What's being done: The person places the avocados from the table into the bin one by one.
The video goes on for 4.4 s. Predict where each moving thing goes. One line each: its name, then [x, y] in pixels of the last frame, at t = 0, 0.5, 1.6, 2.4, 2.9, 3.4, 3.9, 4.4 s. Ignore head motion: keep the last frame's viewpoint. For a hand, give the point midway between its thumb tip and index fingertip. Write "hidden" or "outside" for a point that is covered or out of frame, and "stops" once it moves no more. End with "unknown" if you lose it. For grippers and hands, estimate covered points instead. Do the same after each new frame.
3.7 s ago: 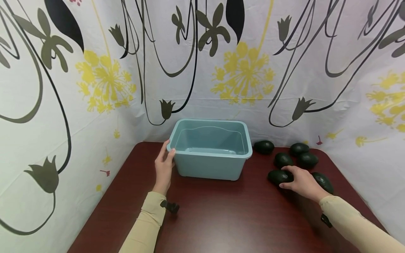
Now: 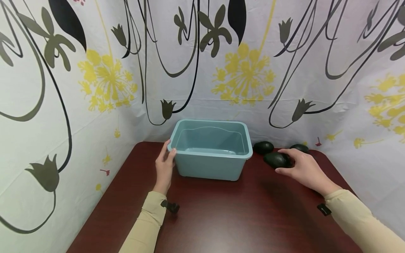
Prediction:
dark green avocado: [278, 160] [274, 156] [269, 145] [259, 132] [252, 121] [242, 115] [230, 113] [221, 110]
right hand: [280, 161] [277, 156] [273, 145] [263, 131] [256, 122] [246, 115] [235, 112] [225, 110]

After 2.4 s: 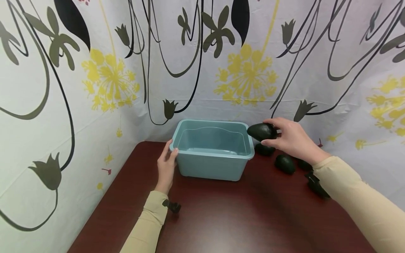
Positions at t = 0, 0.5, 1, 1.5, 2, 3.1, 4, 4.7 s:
dark green avocado: [262, 132] [255, 121] [245, 115] [233, 112] [225, 110] [205, 115] [203, 115] [205, 147]
right hand: [265, 132] [259, 122] [249, 115] [237, 112] [228, 110] [208, 115] [207, 117] [208, 119]

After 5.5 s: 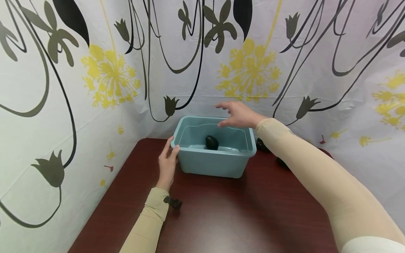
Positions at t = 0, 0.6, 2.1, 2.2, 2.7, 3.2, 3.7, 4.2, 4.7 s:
right hand: [220, 116] [240, 119] [277, 139] [278, 142] [293, 156] [310, 165] [322, 172] [324, 177] [322, 180]

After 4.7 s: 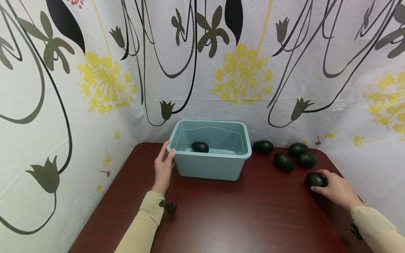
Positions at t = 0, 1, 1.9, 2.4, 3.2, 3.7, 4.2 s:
dark green avocado: [317, 181] [315, 181] [313, 177] [310, 174] [307, 171] [303, 168] [298, 163]
right hand: [318, 180] [315, 180] [312, 175] [311, 172] [306, 170] [303, 167] [299, 161]

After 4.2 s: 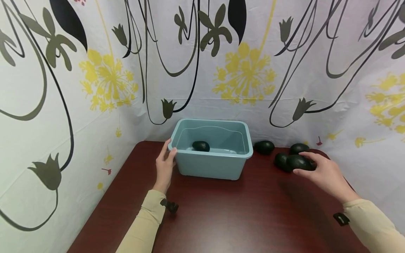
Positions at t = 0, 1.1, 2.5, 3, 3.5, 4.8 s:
dark green avocado: [301, 163] [290, 150] [268, 125] [261, 119] [249, 113] [222, 115]
right hand: [301, 161] [290, 148] [268, 123] [261, 117] [249, 111] [222, 114]

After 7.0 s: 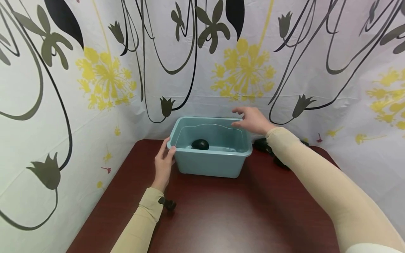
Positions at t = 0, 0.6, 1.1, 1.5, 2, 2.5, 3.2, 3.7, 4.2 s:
right hand: [236, 118] [254, 118] [267, 123] [273, 129] [282, 139] [286, 150] [285, 155] [283, 157] [283, 158]

